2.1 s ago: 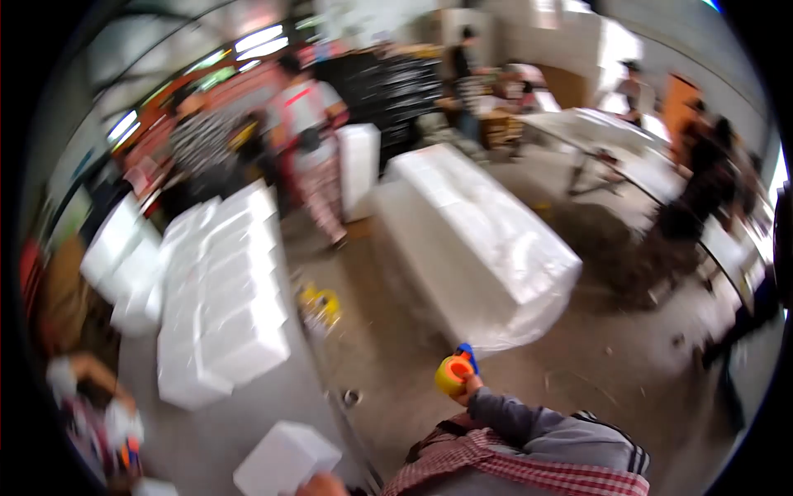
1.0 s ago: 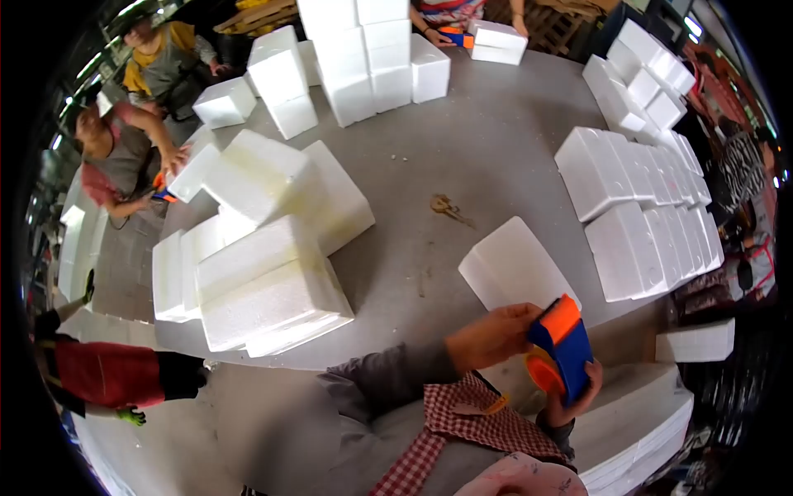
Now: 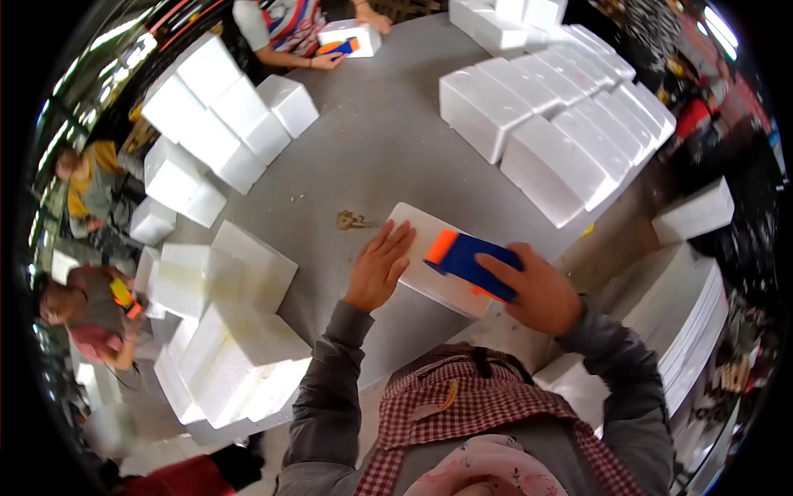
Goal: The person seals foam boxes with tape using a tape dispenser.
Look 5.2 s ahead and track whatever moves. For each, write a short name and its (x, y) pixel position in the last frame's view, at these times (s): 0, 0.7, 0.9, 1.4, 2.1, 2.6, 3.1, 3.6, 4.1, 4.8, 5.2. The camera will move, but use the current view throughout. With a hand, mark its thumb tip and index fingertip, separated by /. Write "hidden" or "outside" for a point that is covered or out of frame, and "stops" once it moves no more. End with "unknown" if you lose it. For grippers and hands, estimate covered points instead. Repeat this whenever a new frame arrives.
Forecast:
blue and orange tape dispenser: (475, 264) (530, 267) (490, 301) (499, 313) (487, 329) (441, 239) (525, 269) (518, 248) (510, 304) (497, 345) (527, 251)
white foam box: (434, 260) (462, 213) (438, 236) (425, 244) (426, 252) (426, 252) (443, 251) (468, 208) (497, 232) (486, 243) (436, 240)
left hand: (411, 264)/(415, 238) (470, 185)/(479, 168) (434, 213)/(430, 193) (459, 268)/(442, 244) (416, 274)/(421, 270) (368, 226)/(373, 225) (384, 246)/(389, 225) (429, 196)/(413, 169) (478, 241)/(470, 215) (470, 228)/(450, 197) (394, 240)/(372, 228)
right hand: (519, 299)/(495, 261) (526, 298)/(542, 274) (487, 318)/(510, 288) (506, 330)/(514, 303) (494, 361)/(491, 334) (475, 271)/(452, 241) (547, 294)/(535, 268) (515, 276)/(526, 250) (511, 322)/(522, 293) (524, 354)/(516, 321) (534, 274)/(513, 249)

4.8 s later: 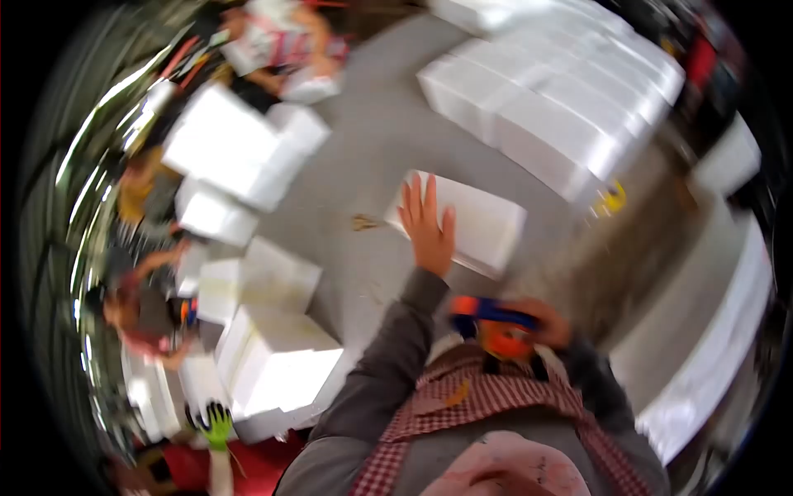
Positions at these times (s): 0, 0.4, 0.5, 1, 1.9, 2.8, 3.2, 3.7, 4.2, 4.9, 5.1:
blue and orange tape dispenser: (496, 326) (516, 226) (444, 197) (259, 251) (596, 176) (494, 246) (452, 243) (426, 222) (537, 256) (489, 253) (498, 247)
white foam box: (458, 223) (425, 225) (329, 224) (195, 292) stops
white foam box: (549, 146) (549, 146) (549, 146) (549, 146) (543, 139) (433, 233) (433, 233) (433, 233) (452, 234) (453, 211) (437, 210)
left hand: (447, 212)/(424, 186) (384, 233)/(367, 225) (297, 250)/(266, 248) (225, 297)/(219, 296) (497, 119)/(493, 129) (428, 223)/(460, 215) (400, 235)/(415, 226) (402, 233)/(405, 237) (425, 265)/(411, 216) (442, 212)/(426, 186) (443, 236)/(427, 207)
right hand: (524, 335)/(515, 300) (526, 250)/(504, 227) (455, 221)/(427, 201) (285, 252)/(270, 250) (587, 199)/(584, 184) (520, 282)/(509, 242) (484, 276)/(460, 240) (461, 240)/(428, 211) (560, 284)/(544, 251) (502, 257)/(509, 242) (499, 262)/(508, 240)

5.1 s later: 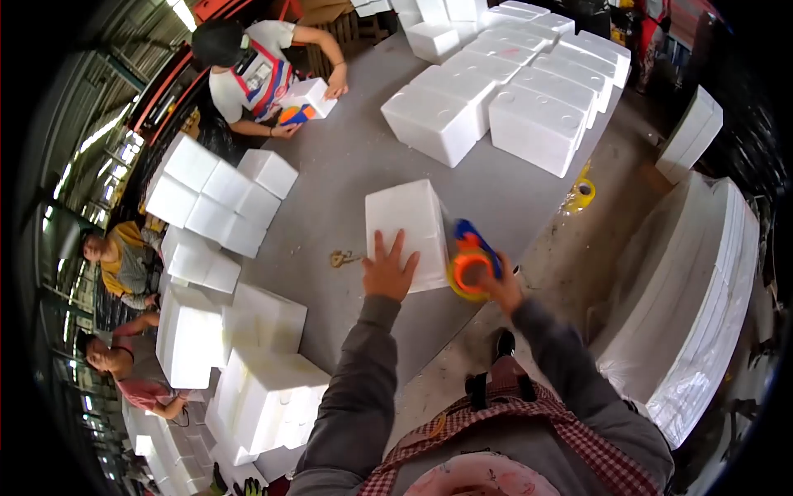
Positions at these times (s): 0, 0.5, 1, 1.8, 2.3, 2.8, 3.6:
blue and orange tape dispenser: (472, 262) (483, 359) (454, 303) (427, 249) (472, 222) (477, 272) (508, 264)
white foam box: (408, 236) (405, 262) (391, 255) (402, 255) (399, 218) (399, 232) (391, 247)
left hand: (417, 259)/(398, 234) (437, 257)/(428, 233) (396, 282)/(422, 284) (363, 253)/(363, 236) (374, 217)/(356, 199) (413, 241)/(393, 223) (338, 279)/(320, 273)
right hand: (476, 276)/(482, 253) (488, 372)/(494, 341) (484, 331)/(465, 303) (466, 273)/(435, 242) (482, 255)/(487, 228) (483, 284)/(485, 259) (519, 274)/(497, 264)

